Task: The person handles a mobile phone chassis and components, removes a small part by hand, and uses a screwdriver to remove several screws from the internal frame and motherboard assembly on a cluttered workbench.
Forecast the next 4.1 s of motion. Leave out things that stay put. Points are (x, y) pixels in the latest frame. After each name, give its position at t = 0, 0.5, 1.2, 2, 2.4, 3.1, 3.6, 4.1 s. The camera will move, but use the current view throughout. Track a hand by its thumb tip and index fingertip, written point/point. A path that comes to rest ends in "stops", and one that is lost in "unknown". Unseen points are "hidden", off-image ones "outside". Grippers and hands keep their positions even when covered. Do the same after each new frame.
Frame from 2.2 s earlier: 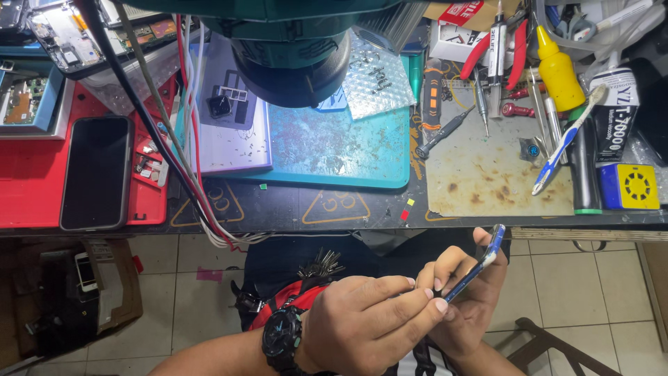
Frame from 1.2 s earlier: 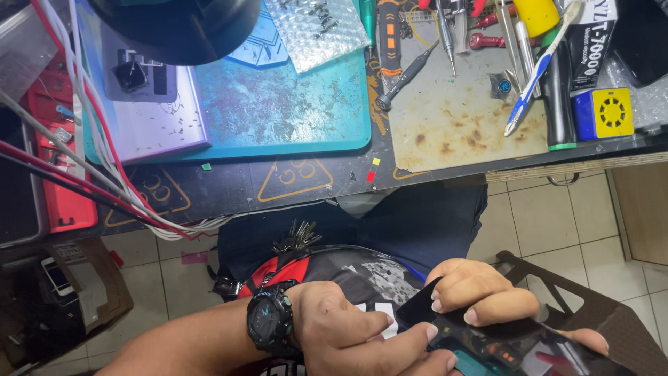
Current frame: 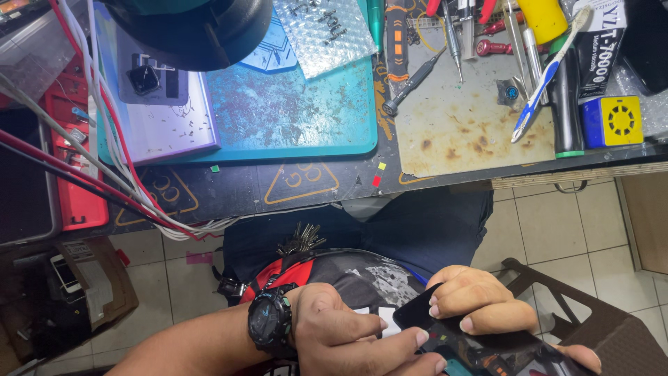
opened blue-edged phone chassis: (491, 347) (511, 328) (421, 251) (393, 275) (393, 278) (392, 233) (370, 254) (381, 250)
left hand: (388, 330)/(437, 354) (408, 336)/(443, 356) (358, 253)/(362, 176) (380, 270)/(390, 196) (383, 283)/(388, 198) (315, 254)/(316, 238) (332, 245)/(338, 220) (344, 274)/(343, 242)
right hand: (594, 350)/(474, 329) (547, 344)/(480, 286) (433, 279)/(392, 191) (397, 294)/(389, 205) (394, 297)/(389, 204) (374, 268)/(411, 181) (389, 287)/(392, 204) (423, 258)/(419, 237)

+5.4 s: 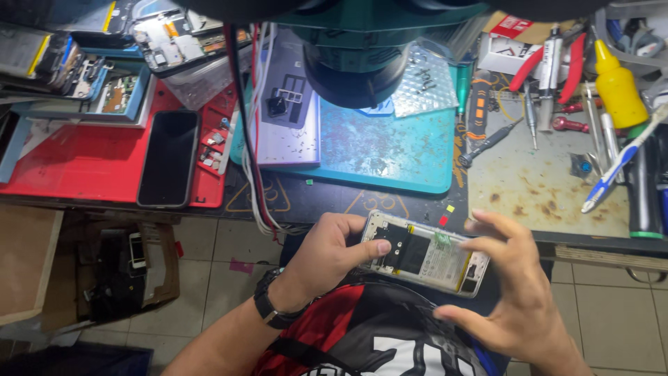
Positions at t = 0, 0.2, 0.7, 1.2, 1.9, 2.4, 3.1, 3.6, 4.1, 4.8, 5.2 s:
opened blue-edged phone chassis: (426, 254) (411, 236) (405, 152) stops
small black square phone part: (277, 106) (277, 106) hidden hidden hidden hidden hidden (356, 167) (375, 197) (374, 193) (380, 192)
left hand: (387, 246)/(391, 247) (377, 228)/(385, 229) (342, 247)/(347, 225) (392, 274)/(384, 265) (381, 279)/(396, 279) (391, 290)/(374, 284) (357, 230)/(368, 216) (334, 177)/(323, 146) (358, 209)/(358, 199) (368, 209)/(359, 174) (364, 204)/(360, 159)
right hand: (445, 306)/(472, 244) (428, 269)/(436, 223) (424, 185)/(433, 146) (428, 182)/(436, 149) (376, 158)/(374, 136) (292, 126)/(277, 101) (308, 85)/(314, 84) (367, 165)/(364, 158) (395, 210)/(392, 192) (390, 208)/(392, 184) (388, 205)/(384, 178)

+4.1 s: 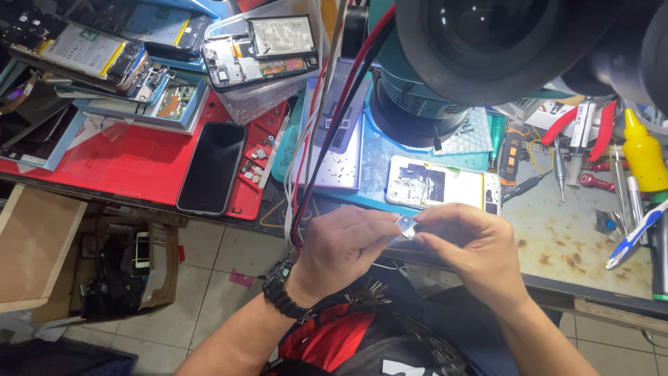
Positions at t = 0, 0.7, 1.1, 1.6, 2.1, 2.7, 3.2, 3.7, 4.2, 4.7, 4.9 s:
small black square phone part: (406, 226) (403, 221) (407, 219) (393, 191) (391, 193) hidden hidden hidden hidden hidden hidden
left hand: (392, 236)/(396, 227) (398, 236)/(396, 202) (397, 231)/(402, 189) (388, 199)/(389, 177) (394, 197)/(396, 188) (397, 215)/(398, 200) (395, 221)/(398, 191) (404, 226)/(410, 180) (396, 225)/(404, 191) (366, 185)/(373, 170) (328, 154)/(327, 148)
right hand: (422, 239)/(420, 222) (416, 237)/(421, 214) (414, 233)/(413, 207) (424, 218)/(431, 195) (416, 215)/(415, 197) (417, 217)/(412, 196) (422, 218)/(422, 190) (439, 223)/(440, 184) (449, 225)/(447, 187) (461, 214)/(471, 177) (492, 195)/(503, 171)

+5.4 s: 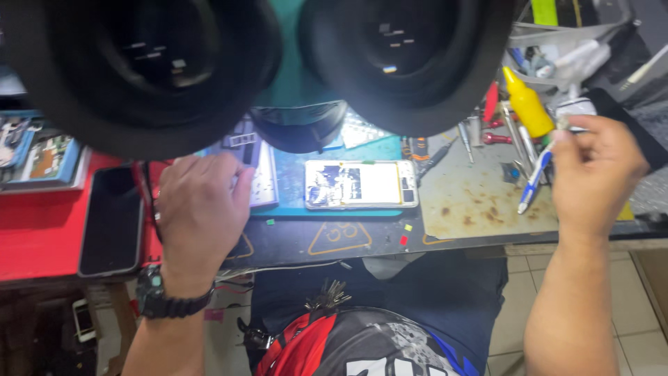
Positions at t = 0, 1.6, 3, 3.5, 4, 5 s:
dark grey precision screwdriver: (435, 159) (438, 173) (471, 145) (460, 131) (474, 136) hidden
syringe with white label: (461, 106) (461, 106) hidden hidden hidden (517, 122)
left hand: (252, 171)/(239, 174) (300, 233)/(292, 194) unknown
right hand: (557, 135)/(567, 123) (445, 180)/(439, 170) (465, 154)/(473, 142) (467, 138)/(468, 125) (480, 156)/(496, 154) (528, 149)/(519, 144)

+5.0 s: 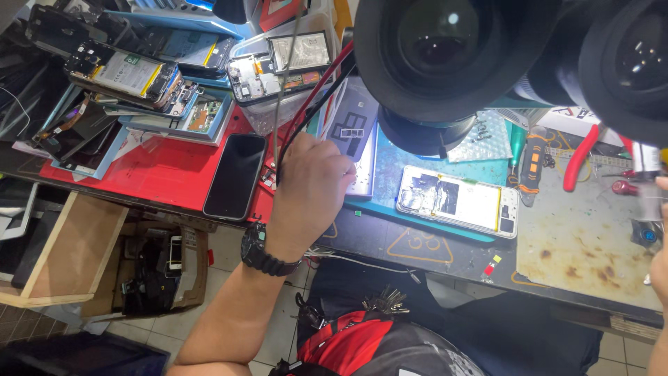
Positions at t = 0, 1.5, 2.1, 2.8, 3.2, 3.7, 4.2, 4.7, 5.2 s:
dark grey precision screwdriver: hidden outside (577, 202) (474, 223) (462, 186) (455, 183) (454, 181) (461, 186) (459, 187)
syringe with white label: (647, 172) (609, 183) stops
left hand: (354, 175)/(351, 170) (364, 158)/(357, 158) (416, 208)/(416, 199) (430, 227)/(423, 220) (425, 212)/(428, 196) (408, 204)/(429, 191) (409, 205)/(426, 190) (432, 207)/(424, 192) (427, 202)/(421, 197)
right hand: (653, 207)/(642, 199) outside (569, 201)/(601, 173) (472, 225)/(513, 214) (448, 191)/(477, 168) (447, 190)/(462, 163) (450, 186)/(466, 156) (464, 188)/(497, 163) (455, 191)/(480, 164)

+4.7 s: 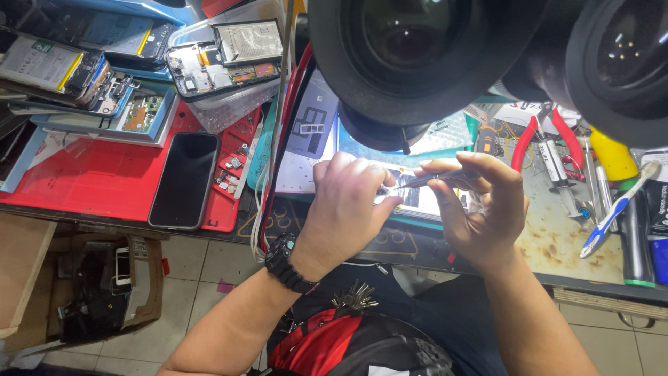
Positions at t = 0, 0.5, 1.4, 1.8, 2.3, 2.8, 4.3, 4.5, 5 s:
dark grey precision screwdriver: (428, 180) (427, 181) (420, 181) (426, 180) (438, 189) (433, 192) (427, 189) stops
left hand: (399, 202)/(391, 187) (395, 196)/(389, 192) (393, 219)/(387, 173) (394, 216)/(383, 176) (398, 203)/(391, 202) (398, 203)/(391, 203) (384, 206)/(380, 194) (390, 206)/(385, 194) (364, 193)/(360, 182)
right hand: (431, 181)/(462, 156) (422, 185)/(446, 158) (417, 182)/(439, 153) (423, 183)/(450, 156) (439, 190)/(476, 167) (431, 194)/(462, 173) (429, 188)/(460, 165) (428, 185)/(458, 161) (429, 183)/(457, 160)

